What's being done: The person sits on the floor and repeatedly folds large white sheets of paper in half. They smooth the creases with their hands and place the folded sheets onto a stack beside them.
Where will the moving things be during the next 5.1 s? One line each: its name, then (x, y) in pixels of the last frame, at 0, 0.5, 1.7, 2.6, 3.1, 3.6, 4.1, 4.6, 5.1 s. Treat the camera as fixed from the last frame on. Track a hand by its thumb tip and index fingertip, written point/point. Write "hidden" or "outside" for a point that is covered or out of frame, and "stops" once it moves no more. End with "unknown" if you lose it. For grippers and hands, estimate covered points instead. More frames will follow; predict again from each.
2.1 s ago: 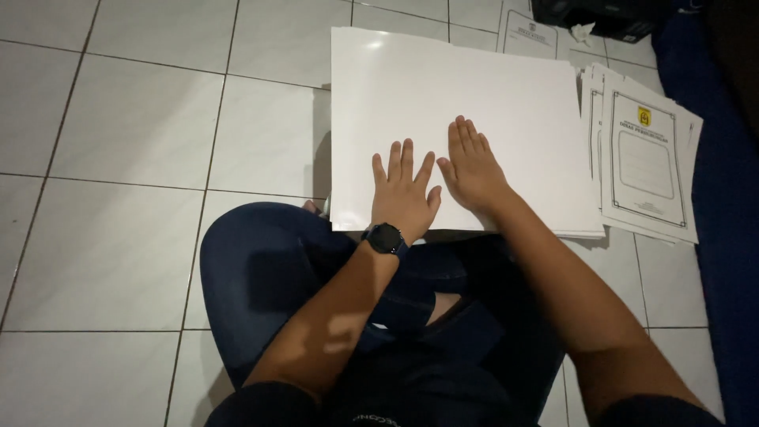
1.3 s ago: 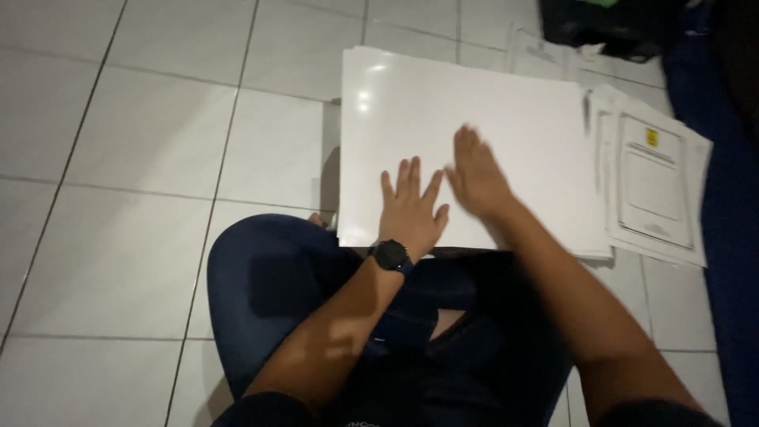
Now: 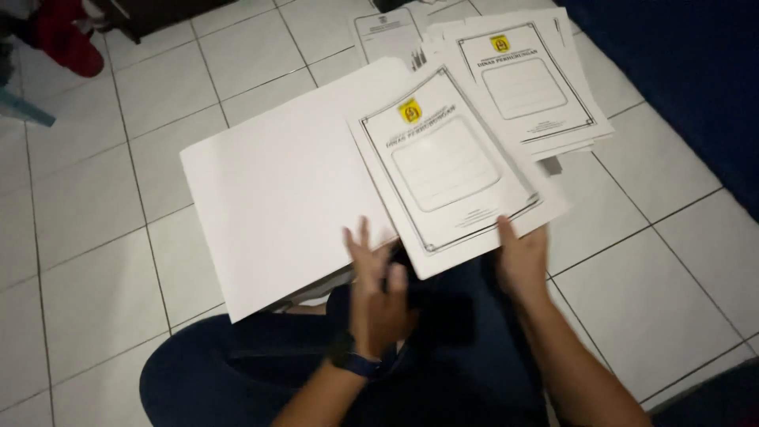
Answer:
white printed folder sheet: (448, 166) (537, 87) (549, 81) stops
white printed folder sheet: (311, 184) (311, 184) (299, 191) (260, 204) (269, 202) (281, 196) (228, 228) (251, 213) (248, 212)
left hand: (395, 264)/(382, 229) (390, 236)/(369, 192) (357, 235)/(350, 206) (338, 236)/(335, 206) (328, 225)/(331, 206) (265, 235)/(299, 207) (132, 255)/(95, 239) (293, 241)/(284, 215) (294, 242)/(285, 215)
right hand: (504, 213)/(520, 194) (587, 122)/(636, 124) (431, 180)/(436, 148) (308, 201)/(315, 168) (324, 190)/(335, 140) (340, 200)/(344, 180) (327, 245)/(328, 213) (302, 196)/(304, 164) (313, 226)/(317, 192)

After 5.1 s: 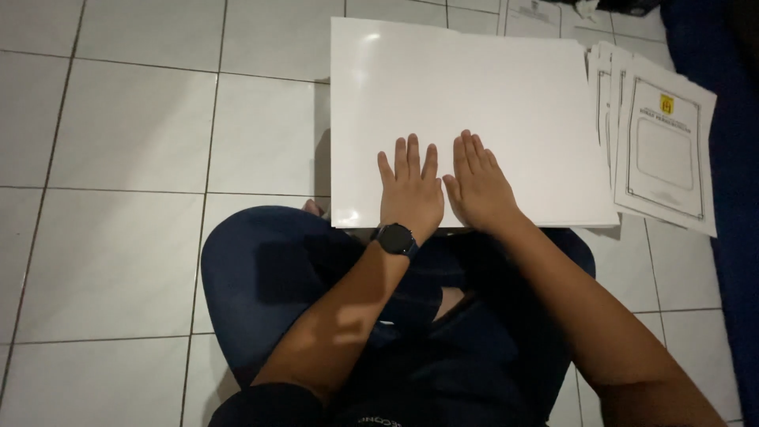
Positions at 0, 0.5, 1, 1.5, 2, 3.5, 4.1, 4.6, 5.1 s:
white printed folder sheet: (397, 125) (394, 130) (403, 129) (430, 130) (630, 123) (638, 138) stops
white printed folder sheet: (531, 130) (531, 130) (531, 130) (531, 130) (531, 130) (502, 123) (491, 120) stops
left hand: (437, 179)/(433, 148) (435, 179)/(429, 141) (471, 213)/(457, 164) (448, 259)/(434, 218) (589, 361)/(590, 326) (486, 189)/(477, 196) (481, 185)/(477, 195) stops
right hand: (446, 172)/(457, 141) (437, 56)/(447, 29) (485, 211)/(499, 177) (540, 260)/(518, 260) (701, 232)/(714, 243) (632, 195)/(646, 177) (625, 188)/(643, 166) (632, 180)/(651, 147) (620, 164)/(655, 121)

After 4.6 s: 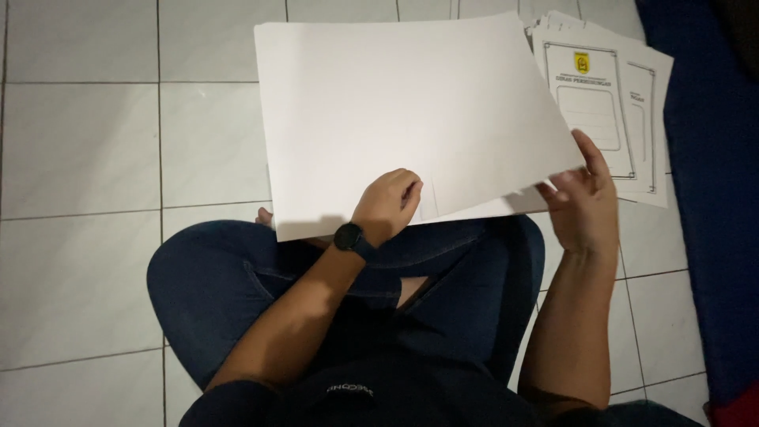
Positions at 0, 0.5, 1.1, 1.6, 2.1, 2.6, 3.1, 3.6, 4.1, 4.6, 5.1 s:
white printed folder sheet: (409, 125) (405, 123) (413, 120) (341, 128) (322, 129) (321, 129) (332, 126) (331, 130) (342, 147) (526, 123) (629, 108)
left hand: (420, 185)/(418, 192) (418, 184)/(416, 192) (406, 178)/(413, 177) (283, 150)/(298, 134) (390, 185)/(381, 149) (374, 176)/(367, 144) (383, 179)/(369, 142) (383, 187)/(377, 153) (369, 230)/(387, 187) (510, 267)/(490, 216) (451, 214)/(442, 163)
right hand: (556, 173)/(576, 136) (543, 159)/(574, 113) (510, 176)/(514, 155) (396, 198)/(406, 175) (404, 194)/(398, 168) (383, 159)/(395, 123) (366, 61)/(374, 28) (409, 191)/(416, 150) (503, 185)/(491, 174) (561, 209)/(561, 180) (643, 181)/(653, 173)

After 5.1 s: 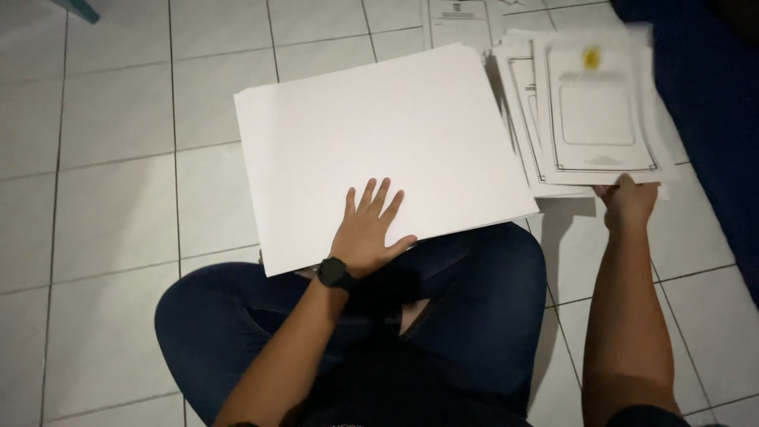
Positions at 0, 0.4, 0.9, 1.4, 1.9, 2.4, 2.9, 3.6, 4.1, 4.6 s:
white printed folder sheet: (382, 154) (382, 154) (378, 152) (376, 155) (370, 157) (349, 162) (360, 159) (284, 175) (305, 169) (294, 171)
left hand: (415, 237)/(402, 190) (412, 236)/(383, 187) (404, 240)/(378, 196) (398, 236)/(377, 197) (397, 234)/(377, 197) (371, 218)/(369, 196) (280, 197)/(300, 184) (306, 202)/(291, 170) (335, 213)/(327, 182) (328, 211)/(326, 182)
right hand: (626, 179)/(636, 169) (516, 181)/(523, 175) (530, 179)/(544, 155) (517, 193)/(522, 191) (507, 176)/(523, 162) (449, 195)/(463, 162) (493, 178)/(545, 156) (353, 235)/(354, 208) (326, 114)/(336, 87) (341, 199)/(350, 162)

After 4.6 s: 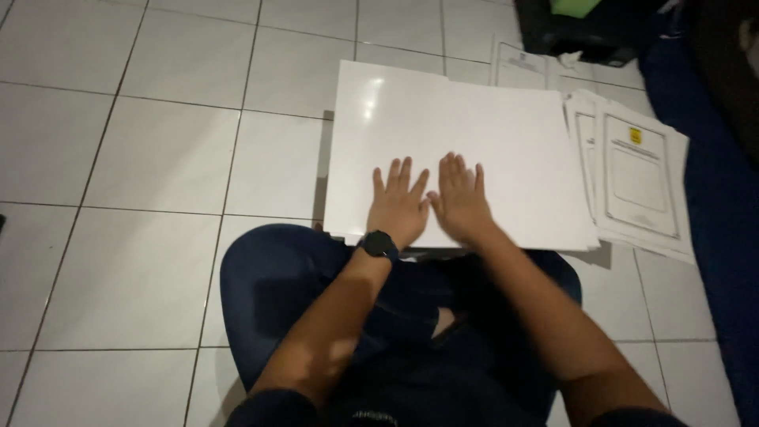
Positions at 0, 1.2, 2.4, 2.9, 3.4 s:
white printed folder sheet: (389, 154) (577, 209) (652, 184) stops
white printed folder sheet: (516, 164) (516, 164) (489, 162) (463, 160) (403, 151)
left hand: (428, 196)/(426, 171) (547, 293)/(535, 243) (480, 237)/(476, 209) (445, 196)/(452, 187) (431, 190)/(425, 156)
right hand: (428, 190)/(442, 160) (620, 254)/(626, 237) (633, 205)/(602, 200) (487, 207)/(482, 184) (430, 219)/(441, 194)

